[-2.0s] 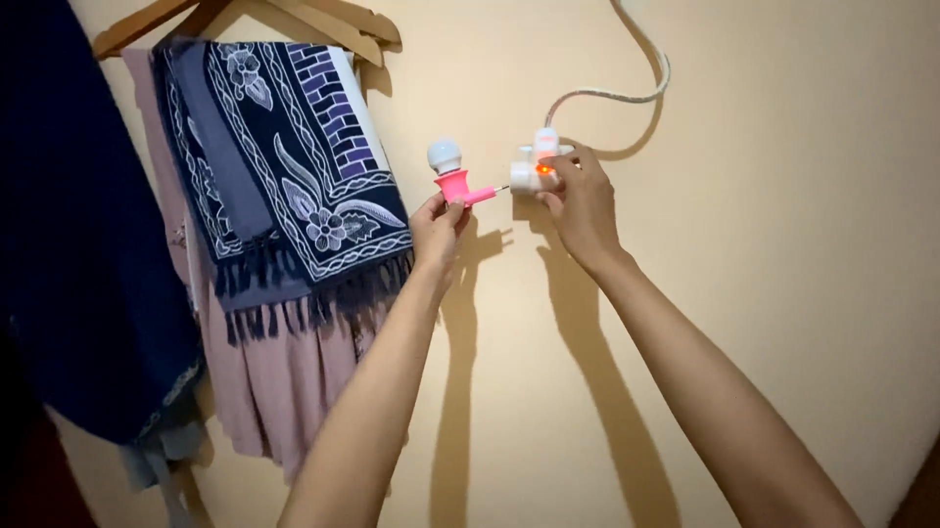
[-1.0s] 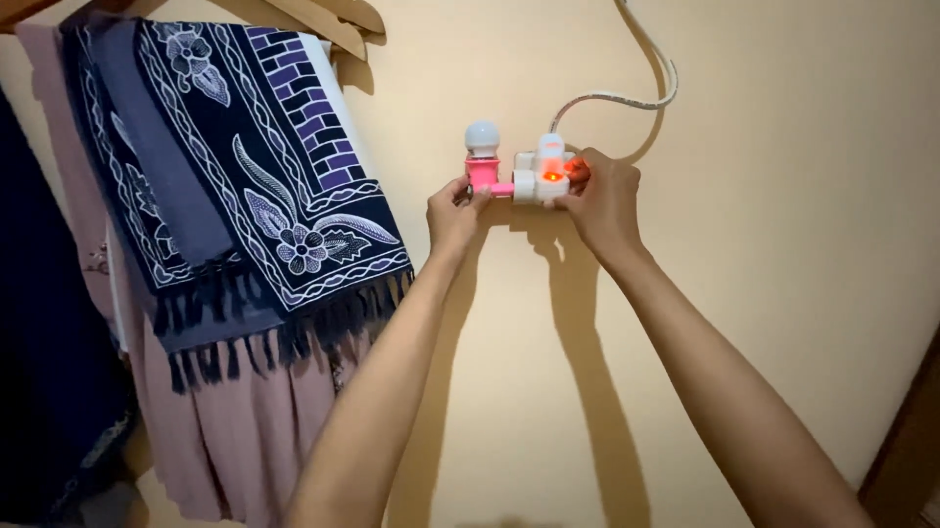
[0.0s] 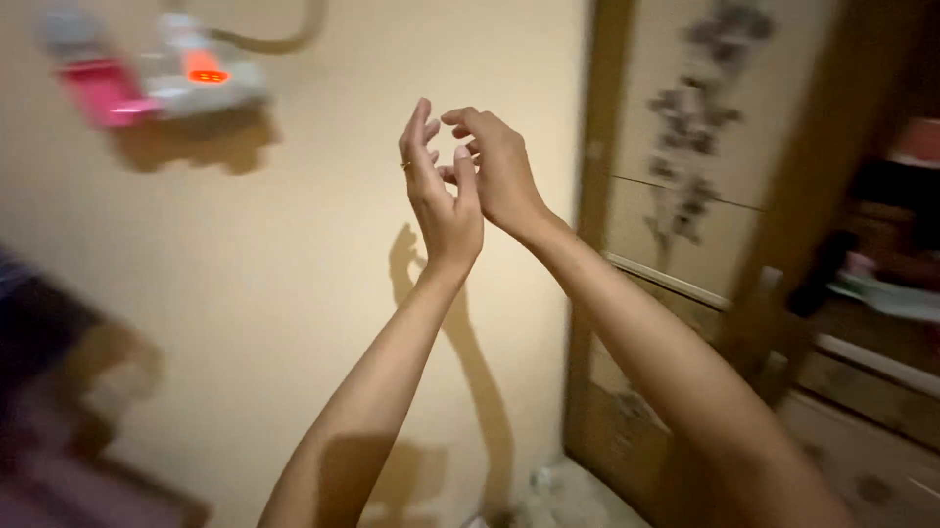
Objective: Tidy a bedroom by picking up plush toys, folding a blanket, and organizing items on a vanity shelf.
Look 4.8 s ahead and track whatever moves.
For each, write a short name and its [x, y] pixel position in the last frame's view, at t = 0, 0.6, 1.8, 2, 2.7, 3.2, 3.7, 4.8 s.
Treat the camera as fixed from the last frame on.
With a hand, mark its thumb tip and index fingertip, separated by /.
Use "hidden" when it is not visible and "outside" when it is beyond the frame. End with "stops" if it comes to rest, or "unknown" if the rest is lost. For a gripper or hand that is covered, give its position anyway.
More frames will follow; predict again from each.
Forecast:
left hand: [460, 151]/[419, 103] [822, 222]/[819, 196] [845, 377]/[850, 373] [841, 377]/[854, 376] [839, 375]/[848, 370] [848, 367]/[858, 364] [854, 363]/[864, 361] [870, 368]/[879, 364]
right hand: [450, 159]/[448, 118] [880, 244]/[901, 214] [936, 391]/outside [913, 352]/[931, 354] [934, 337]/[939, 339] outside outside [936, 283]/[939, 277]

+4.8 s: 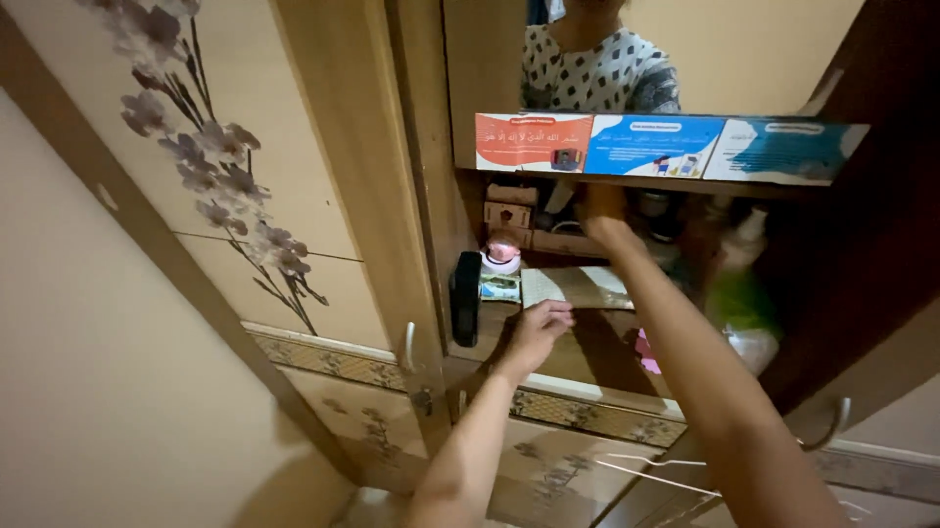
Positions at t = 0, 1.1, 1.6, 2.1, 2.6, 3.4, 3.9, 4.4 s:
pink flower hair clip: [646, 351] [646, 351] [646, 351] [646, 351] [598, 342] [580, 338] stops
cream rectangular pouch: [574, 287] [574, 287] [574, 287] [574, 287] [574, 287] [578, 262] [572, 264] [563, 271]
small plastic bag of white cotton: [640, 290] [640, 290] [648, 297] [576, 320] [556, 337] [541, 325] [533, 320] [530, 324]
left hand: [565, 320]/[569, 309] [565, 327]/[570, 313] [564, 325]/[566, 311] [576, 310]/[568, 275] [556, 327]/[536, 304] [544, 322]/[521, 303] stops
right hand: [576, 196]/[576, 187] [560, 207]/[557, 194] [643, 310]/[645, 285] [600, 317]/[597, 299] [614, 365]/[615, 355] [622, 265]/[618, 258] [619, 233]/[621, 237] [585, 296]/[595, 270]

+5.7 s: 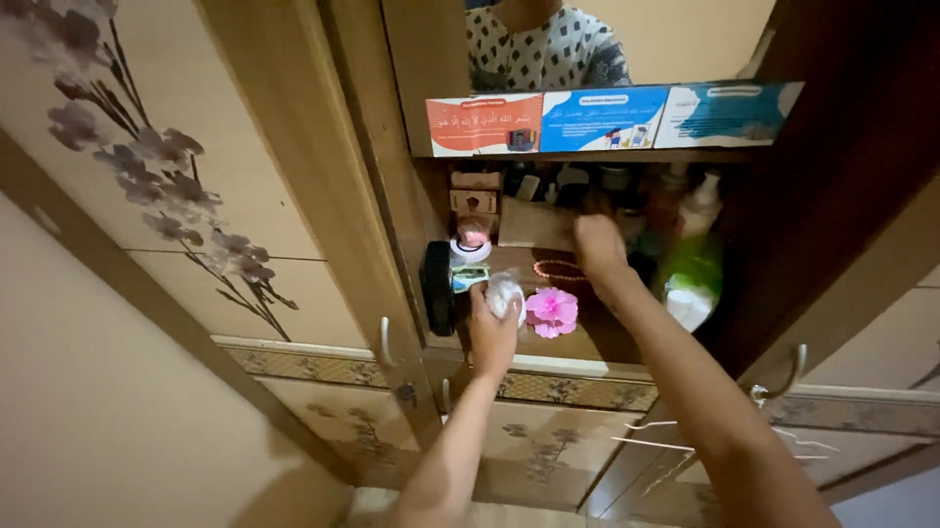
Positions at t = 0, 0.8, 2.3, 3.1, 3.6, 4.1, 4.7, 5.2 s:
pink prayer beads with tassel: [558, 270] [585, 231] hidden hidden hidden hidden hidden hidden
left hand: [517, 298]/[490, 280] [542, 251]/[509, 201] unknown
right hand: [585, 241]/[582, 240] [587, 199]/[592, 196] unknown

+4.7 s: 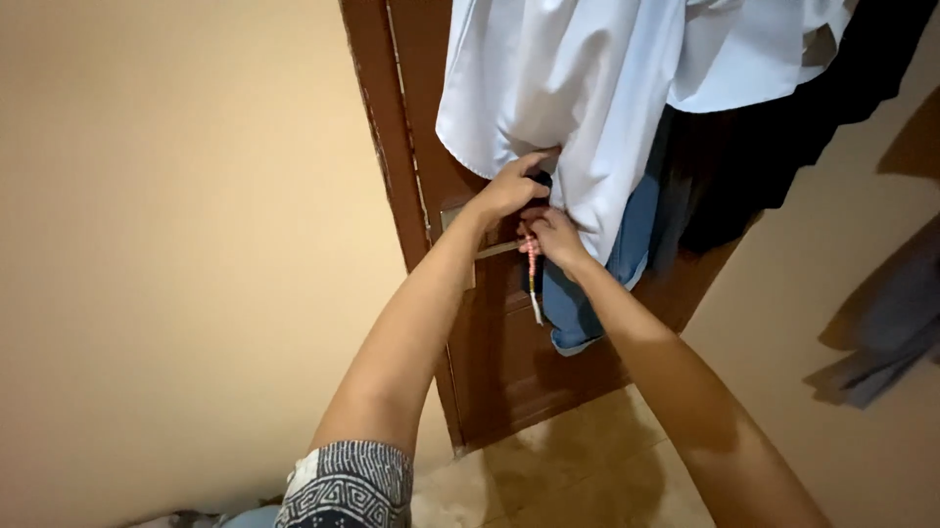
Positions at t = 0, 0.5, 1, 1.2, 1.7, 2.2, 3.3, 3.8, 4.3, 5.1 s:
pink prayer beads with tassel: [530, 258] [466, 264] [485, 267] [485, 267] [487, 266] [480, 253] [480, 253] hidden hidden hidden
white shirt: [558, 103] [561, 106] [575, 131] [577, 128] [583, 131] [572, 132] [572, 132] hidden hidden hidden
left hand: [544, 191]/[552, 154] [534, 189]/[544, 155] [521, 198]/[525, 190] [515, 203]/[523, 191] [512, 201]/[520, 189] [482, 228]/[486, 226] [697, 435]/[697, 427] outside unknown
right hand: [534, 219]/[524, 216] [475, 238]/[462, 226] [499, 298]/[507, 289] [487, 304]/[494, 292] [482, 307]/[494, 305] [501, 275]/[502, 267] [726, 449]/[721, 447] outside unknown

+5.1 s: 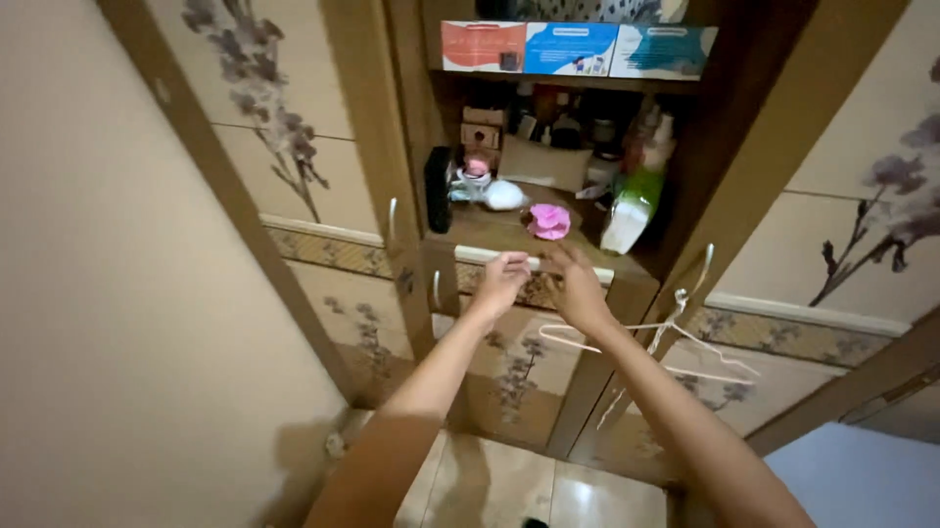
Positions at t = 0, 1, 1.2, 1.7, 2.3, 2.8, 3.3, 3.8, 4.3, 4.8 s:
pink flower hair clip: [548, 221] [551, 173] [531, 168] [548, 175] stops
small plastic bag of white cotton: [504, 195] [532, 177] [514, 170] [517, 162] stops
small green and white packet: [464, 192] [464, 192] [464, 192] [474, 200] [515, 193] [571, 183] stops
black box-shaped speaker: [438, 189] [438, 189] [438, 189] [438, 189] [438, 189] [438, 189] [442, 177] [479, 153] [482, 168] [471, 172]
left hand: [525, 270]/[527, 258] [532, 216]/[540, 201] [518, 226]/[523, 202] [470, 251]/[476, 248] [469, 256]/[475, 254] stops
right hand: [546, 278]/[547, 249] [561, 206]/[555, 183] [531, 194]/[532, 181] [482, 209]/[481, 202] [589, 227]/[591, 228] [483, 234]/[486, 221] [460, 228]/[457, 184] [475, 210]/[487, 181] [484, 207]/[491, 177] [470, 213]/[486, 173]

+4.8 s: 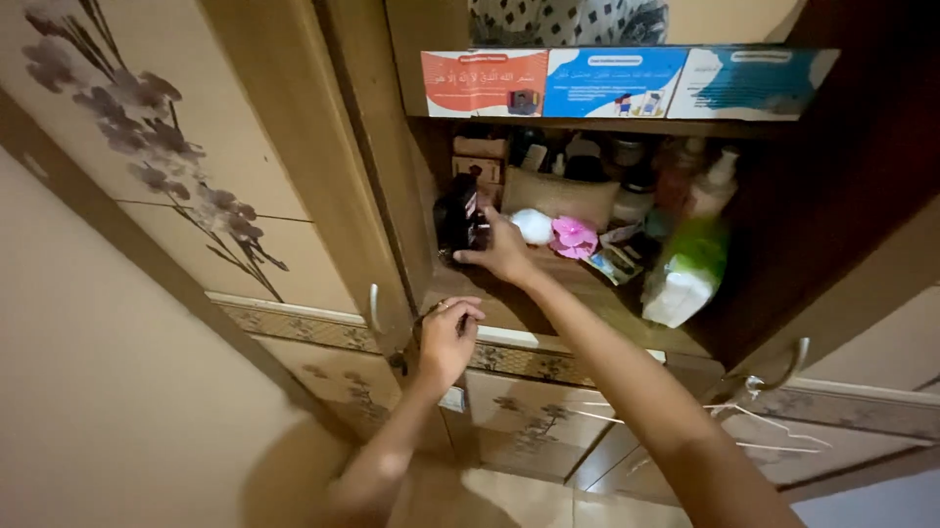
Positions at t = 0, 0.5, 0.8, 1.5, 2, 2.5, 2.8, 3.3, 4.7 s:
green and white tissue pack: [686, 273] [710, 253] [695, 244] [675, 252] [675, 252] [675, 252] [675, 252] [675, 252] hidden
left hand: [472, 316]/[478, 312] [614, 290]/[626, 259] [644, 295]/[656, 249] [599, 255]/[598, 254] [616, 253]/[627, 245] [698, 426]/[696, 425] outside outside unknown
right hand: [459, 255]/[475, 203] [658, 281]/[653, 250] [675, 287]/[673, 255] [669, 392]/[669, 373] [654, 386]/[660, 363] [770, 513]/[771, 513] outside outside unknown

